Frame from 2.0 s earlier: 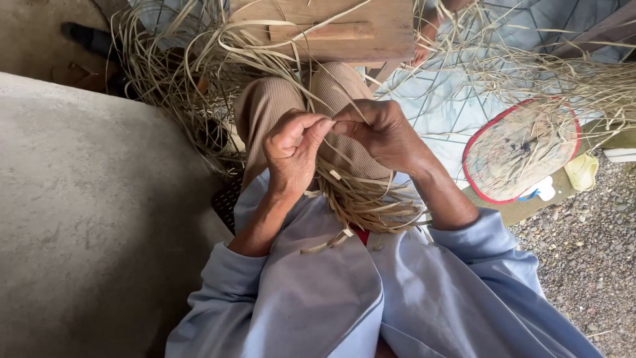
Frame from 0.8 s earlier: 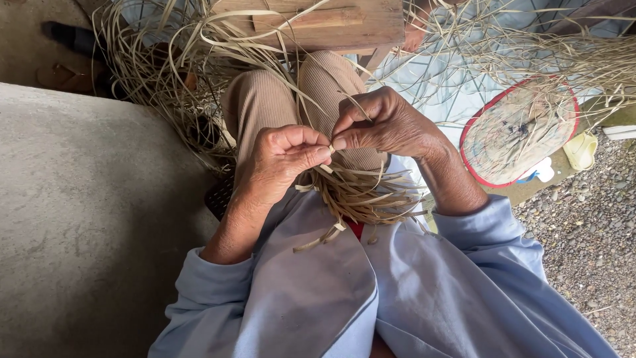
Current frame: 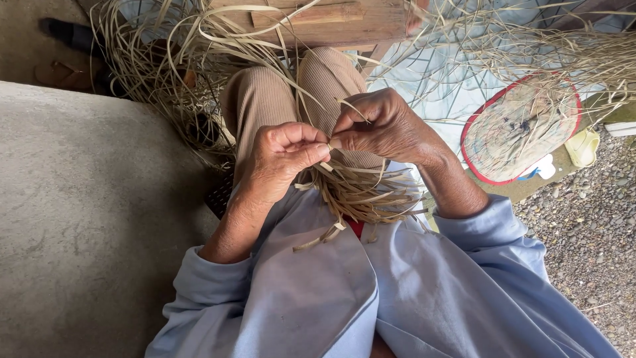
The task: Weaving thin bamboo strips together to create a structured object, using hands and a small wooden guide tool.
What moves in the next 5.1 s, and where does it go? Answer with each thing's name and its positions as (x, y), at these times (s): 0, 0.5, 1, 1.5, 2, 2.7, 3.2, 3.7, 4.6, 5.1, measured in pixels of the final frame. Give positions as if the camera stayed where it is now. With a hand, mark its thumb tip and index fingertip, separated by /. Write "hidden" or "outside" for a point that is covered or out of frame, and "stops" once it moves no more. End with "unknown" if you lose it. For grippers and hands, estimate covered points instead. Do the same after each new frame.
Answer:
thin pale bamboo strip: (329, 145) (327, 143) (329, 143) (331, 146) (332, 144) (331, 117) (323, 125) (326, 132) (327, 132) (335, 123)
left hand: (331, 151)/(328, 144) (332, 147)/(327, 141) (331, 149)/(328, 144) (333, 152)/(330, 148) (336, 150)/(331, 145) (318, 138)/(317, 129) (321, 133)/(321, 129) (317, 137)/(318, 134) (321, 138)/(319, 137) (336, 134)/(335, 133)
right hand: (327, 149)/(329, 140) (327, 143)/(331, 138) (326, 144)/(330, 139) (329, 148)/(332, 142) (330, 145)/(334, 138) (356, 94)/(368, 67) (325, 127)/(327, 119) (328, 131)/(324, 119) (333, 134)/(334, 116) (345, 113)/(343, 110)

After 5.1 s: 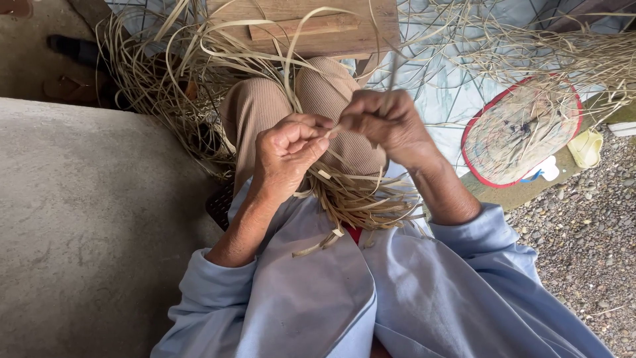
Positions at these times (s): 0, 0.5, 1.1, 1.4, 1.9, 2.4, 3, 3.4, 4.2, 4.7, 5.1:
thin pale bamboo strip: (331, 131) (311, 110) (261, 111) (291, 123) hidden hidden hidden hidden hidden hidden hidden
thin pale bamboo strip: hidden hidden hidden hidden (340, 91) (349, 108) (302, 109) (314, 135) (320, 133) (327, 156) (328, 158)
left hand: (332, 142)/(331, 141) (271, 123)/(269, 128) (224, 130)/(229, 137) (283, 94)/(285, 86) (301, 139)/(304, 140) (309, 161)/(305, 164) (304, 131)/(288, 96) (311, 130)/(317, 128) (317, 133)/(313, 132) (326, 160)/(328, 155) (331, 163)/(329, 157)
right hand: (340, 121)/(338, 118) (458, 44)/(457, 61) (369, 76)/(369, 84) (314, 156)/(311, 156) (351, 96)/(329, 131) (360, 90)/(336, 143) (323, 125)/(315, 123) (320, 138)/(312, 148) (324, 135)/(318, 138) (331, 159)/(328, 152) (329, 160)/(327, 154)

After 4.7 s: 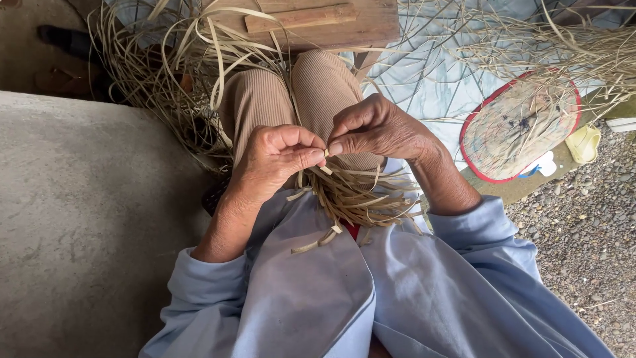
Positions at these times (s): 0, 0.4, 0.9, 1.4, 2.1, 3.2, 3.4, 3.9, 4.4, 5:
left hand: (326, 156)/(327, 151) (330, 158)/(328, 153) (327, 157)/(326, 150) (328, 159)/(329, 152) (326, 159)/(326, 154) (327, 155)/(325, 148) (327, 156)/(324, 148) (329, 155)/(327, 147) (328, 150)/(327, 144) (330, 146)/(326, 137)
right hand: (330, 155)/(327, 148) (328, 156)/(326, 150) (322, 152)/(321, 147) (325, 155)/(327, 152) (326, 155)/(327, 154) (325, 150)/(327, 147) (322, 149)/(326, 148) (324, 147)/(324, 144) (322, 148)/(320, 142) (325, 139)/(324, 133)

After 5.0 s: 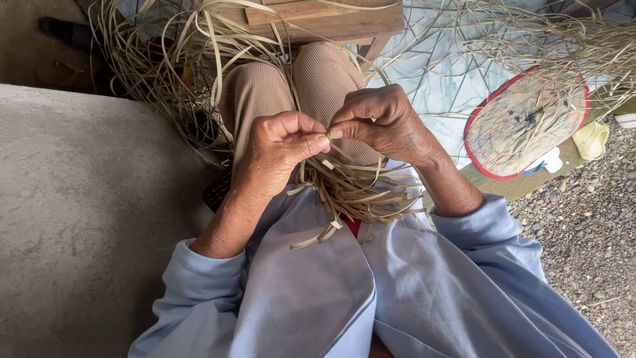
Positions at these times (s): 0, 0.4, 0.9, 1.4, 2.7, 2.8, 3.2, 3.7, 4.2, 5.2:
thin pale bamboo strip: (328, 136) (324, 132) (325, 137) (320, 128) (325, 122) (324, 123) (324, 124) (324, 124) (330, 120) (339, 108)
left hand: (332, 142)/(327, 132) (329, 136)/(324, 128) (329, 141)/(326, 135) (318, 133)/(317, 126) (316, 124)/(319, 120) (317, 126)/(317, 122) (315, 124)/(318, 125) (316, 123)/(319, 117) (323, 126)/(323, 129) (333, 126)/(330, 127)
right hand: (326, 134)/(325, 128) (321, 130)/(322, 126) (323, 133)/(321, 130) (324, 137)/(324, 123) (325, 126)/(326, 122) (324, 127)/(325, 123) (323, 128)/(325, 125) (325, 124)/(324, 121) (335, 111)/(330, 111) (335, 113)/(338, 109)

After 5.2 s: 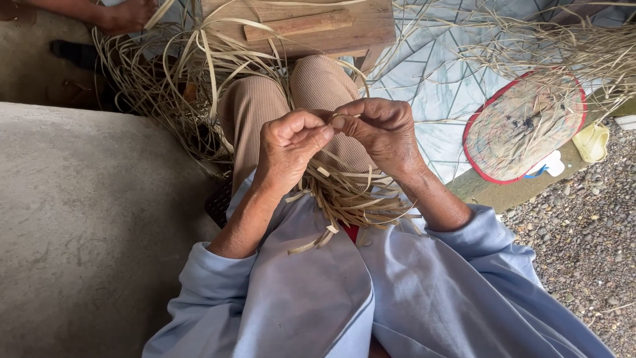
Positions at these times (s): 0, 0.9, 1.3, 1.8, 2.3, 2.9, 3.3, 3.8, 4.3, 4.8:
thin pale bamboo strip: (333, 116) (339, 122) (339, 122) (351, 114) (374, 92) (353, 107) (291, 123) hidden hidden hidden
left hand: (328, 133)/(325, 135) (336, 135)/(332, 134) (331, 140)/(328, 143) (346, 128)/(339, 133) (302, 108)/(299, 112) (269, 135)/(273, 144) (275, 85)/(269, 74) (294, 118)/(294, 113) (294, 140)/(294, 134) (300, 148)/(302, 143)
right hand: (329, 121)/(331, 117) (340, 111)/(343, 122) (334, 121)/(335, 109) (361, 100)/(363, 105) (512, 41)/(541, 82) (377, 109)/(387, 108) (314, 155)/(310, 158) (309, 167)/(306, 164) (307, 170)/(317, 173) (309, 175)/(319, 177)

